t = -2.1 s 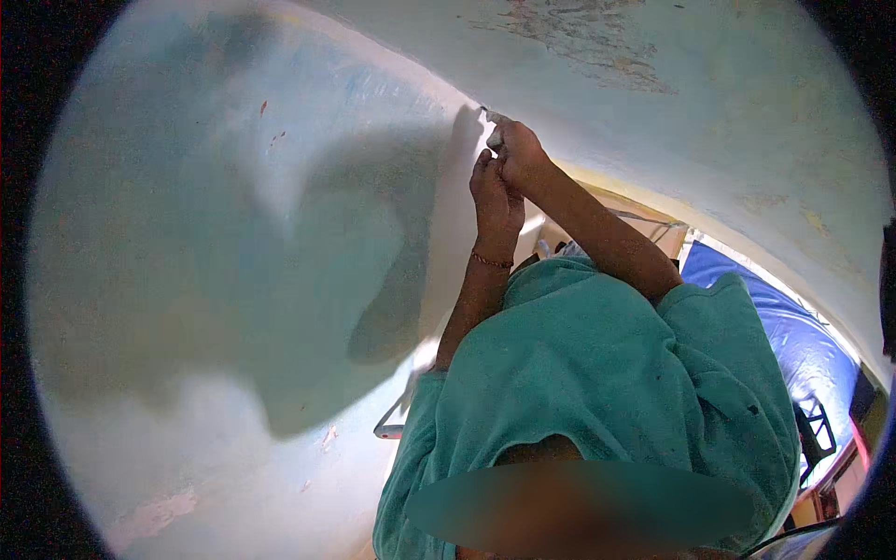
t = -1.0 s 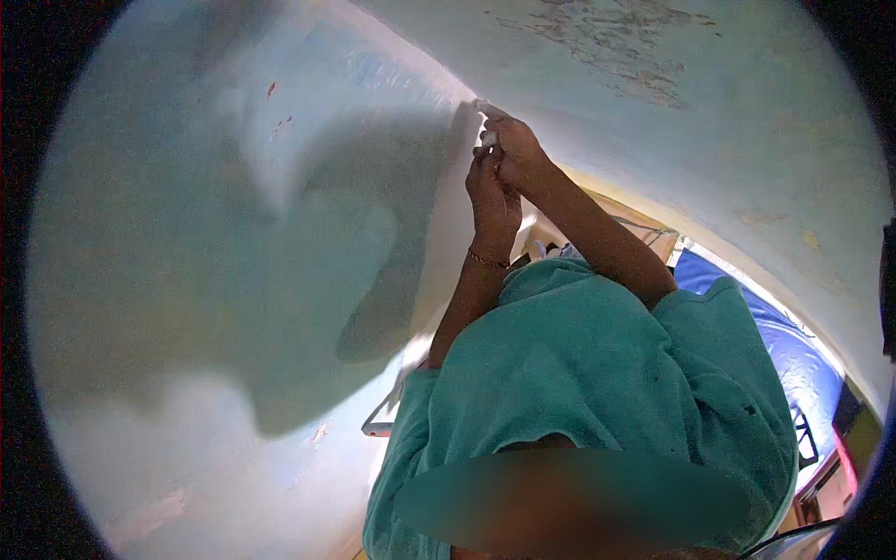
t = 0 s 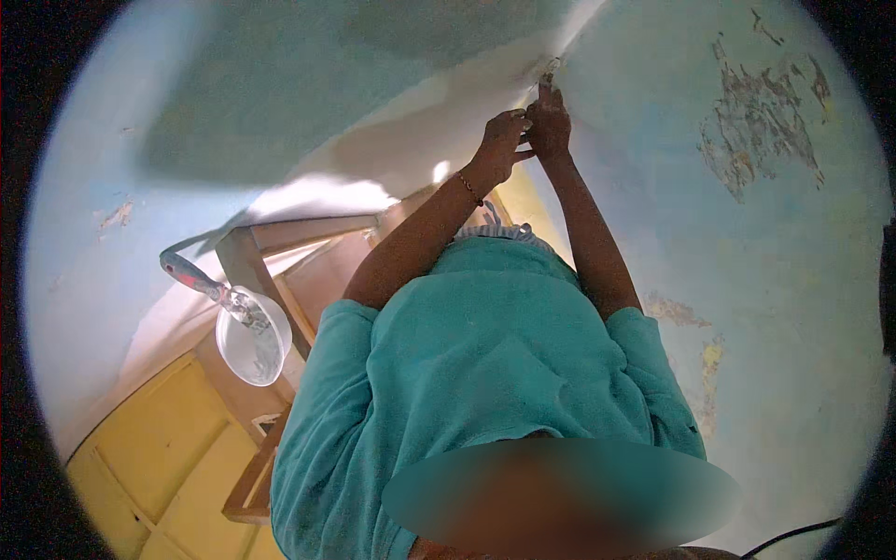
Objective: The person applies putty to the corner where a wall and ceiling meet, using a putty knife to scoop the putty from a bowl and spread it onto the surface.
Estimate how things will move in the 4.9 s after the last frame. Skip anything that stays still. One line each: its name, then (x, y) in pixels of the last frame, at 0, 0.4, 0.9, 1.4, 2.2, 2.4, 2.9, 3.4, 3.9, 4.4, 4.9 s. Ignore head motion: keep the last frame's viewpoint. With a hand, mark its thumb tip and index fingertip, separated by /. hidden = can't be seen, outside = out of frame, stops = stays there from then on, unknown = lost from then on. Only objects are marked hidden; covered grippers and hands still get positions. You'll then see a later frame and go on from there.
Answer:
left hand: (525, 115)/(529, 113) (510, 122)/(517, 121) (508, 119)/(511, 120) (522, 121)/(528, 121) (511, 124)/(517, 124) (513, 122)/(520, 124) (507, 111)/(513, 114) (516, 116)/(521, 116) (511, 116)/(516, 118) (527, 123)/(531, 124) (519, 120)/(523, 123)
right hand: (532, 108)/(541, 80) (531, 104)/(546, 65) (533, 100)/(534, 70) (535, 115)/(543, 79) (531, 110)/(535, 78) (529, 115)/(538, 79) (538, 101)/(550, 63) (548, 94)/(563, 54) (539, 104)/(548, 65) (540, 122)/(554, 84) (547, 100)/(560, 60)

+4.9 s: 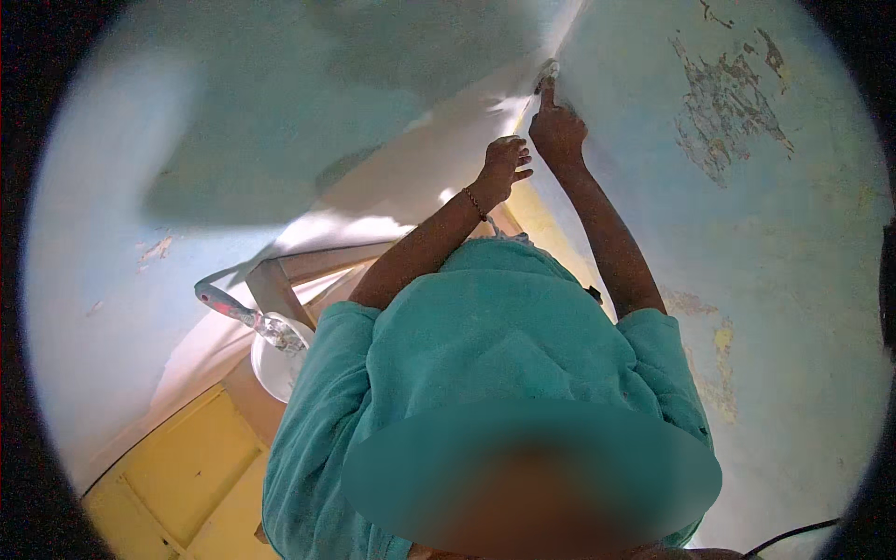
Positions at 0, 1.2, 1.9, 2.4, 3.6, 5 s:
left hand: (520, 139)/(524, 141) (521, 140)/(522, 142) (516, 138)/(521, 138) (519, 140)/(524, 143) (517, 132)/(524, 134) (495, 139)/(503, 134)
right hand: (543, 117)/(550, 78) (541, 125)/(550, 80) (543, 122)/(555, 78) (536, 122)/(548, 81) (528, 144)/(532, 139) (513, 139)/(523, 119)

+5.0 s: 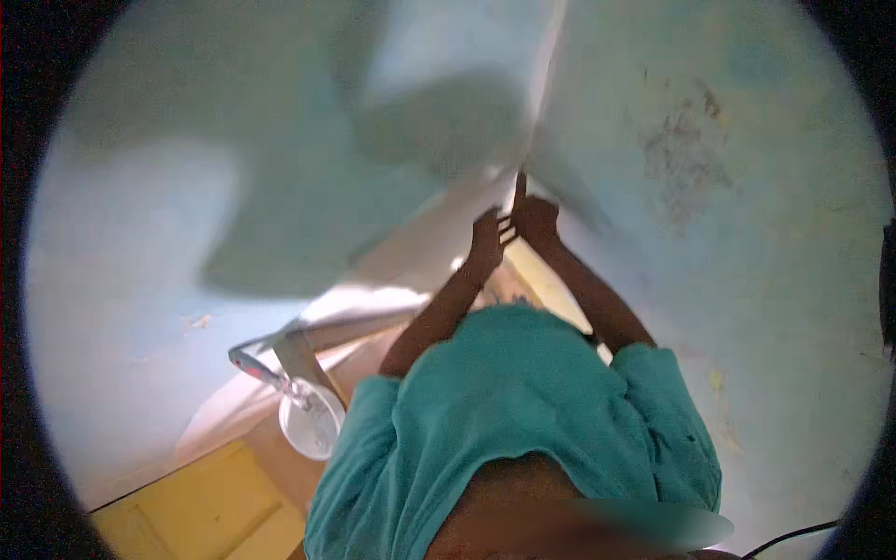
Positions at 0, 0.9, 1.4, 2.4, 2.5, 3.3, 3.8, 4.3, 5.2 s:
left hand: (493, 211)/(501, 205) (488, 217)/(499, 214) (488, 232)/(498, 226) outside outside outside outside outside outside
right hand: (510, 210)/(519, 188) (510, 183)/(524, 144) (520, 140)/(519, 102) unknown

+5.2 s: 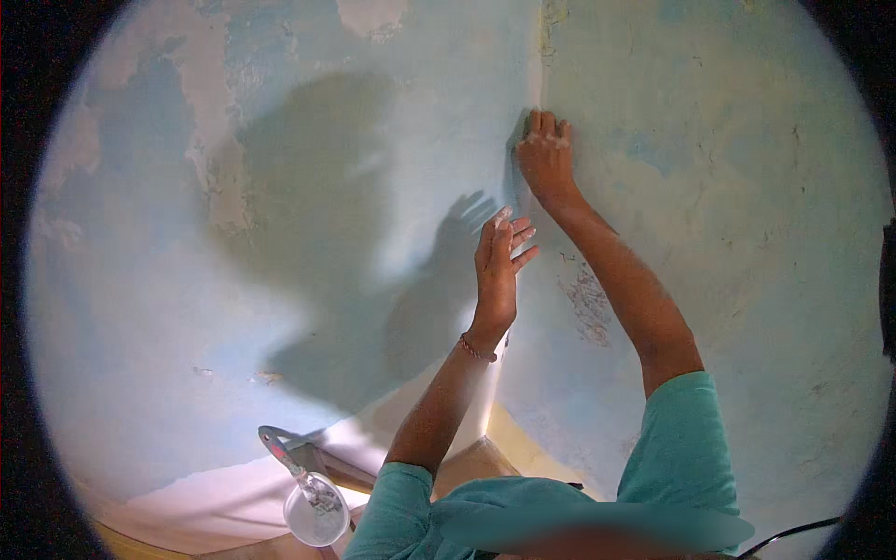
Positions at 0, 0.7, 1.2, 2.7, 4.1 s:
left hand: (503, 221)/(513, 212) (504, 224)/(514, 216) (500, 225)/(510, 216) (485, 266)/(491, 265) (462, 297)/(467, 291)
right hand: (524, 143)/(535, 131) (535, 126)/(544, 113) (533, 191)/(537, 179) (521, 297)/(523, 266) (497, 291)/(490, 295)

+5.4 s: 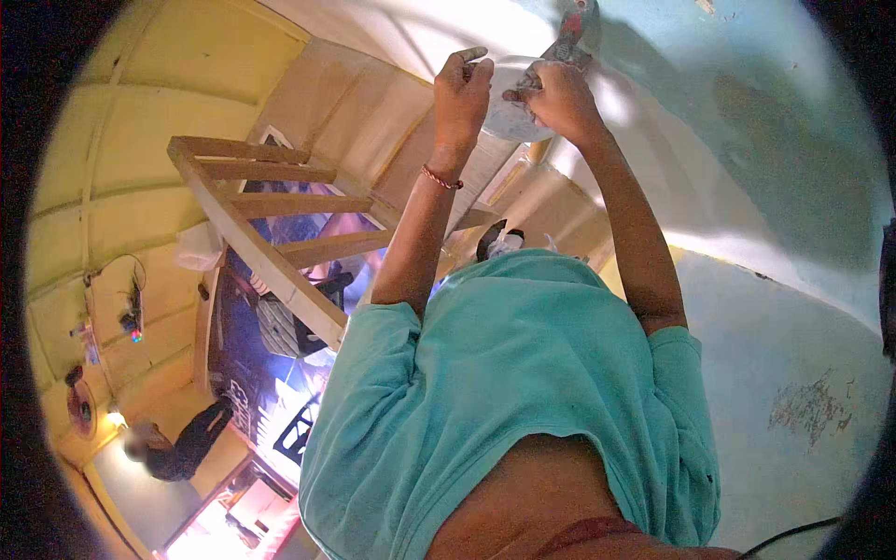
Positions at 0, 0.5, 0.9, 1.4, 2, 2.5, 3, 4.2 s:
left hand: (487, 63)/(483, 55) (490, 66)/(486, 52) (475, 84)/(480, 66) (474, 87)/(477, 69) (491, 90)/(495, 68) (496, 86)/(491, 63) (491, 81)/(487, 61) (491, 81)/(489, 65)
right hand: (516, 89)/(532, 91) (519, 86)/(533, 85) (508, 91)/(531, 85) (520, 100)/(535, 94) (537, 105)/(532, 96) (557, 110)/(548, 100) (544, 133)/(526, 123) (542, 132)/(533, 125)

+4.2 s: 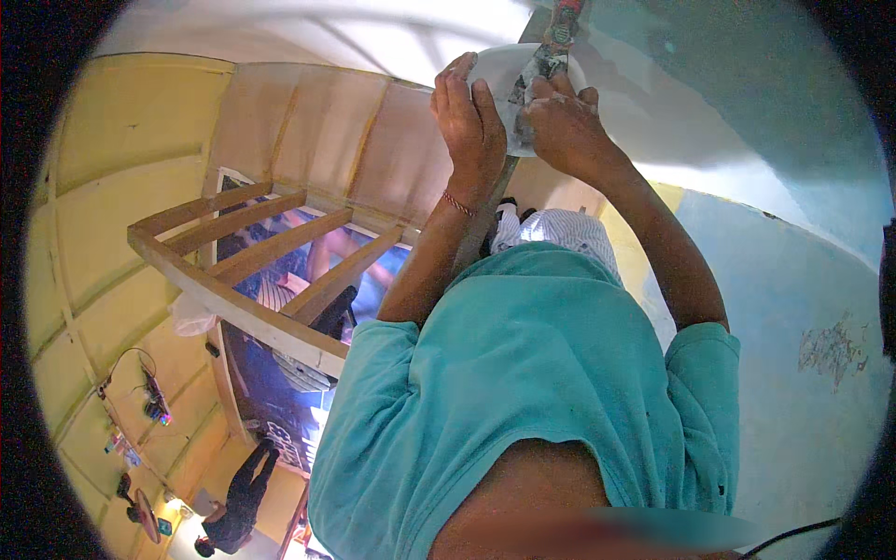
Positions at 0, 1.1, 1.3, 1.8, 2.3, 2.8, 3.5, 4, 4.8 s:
lump of white putty: (546, 70) (550, 67) (552, 65) (606, 82) (767, 209) (757, 214) (761, 212) (756, 212) (749, 211)
left hand: (481, 83)/(474, 62) (480, 84)/(476, 62) (479, 83)/(475, 62) (474, 77)/(464, 53) (687, 174)/(696, 161) (675, 193)/(680, 185) (683, 208)/(688, 201) (675, 198)/(680, 190) (672, 203)/(679, 195)
right hand: (548, 126)/(533, 119) (540, 124)/(535, 117) (547, 126)/(533, 121) (604, 116)/(584, 98) (754, 215)/(760, 203) (750, 211)/(754, 209) (759, 209)/(761, 208) (767, 196)/(770, 194) (750, 204)/(750, 202)

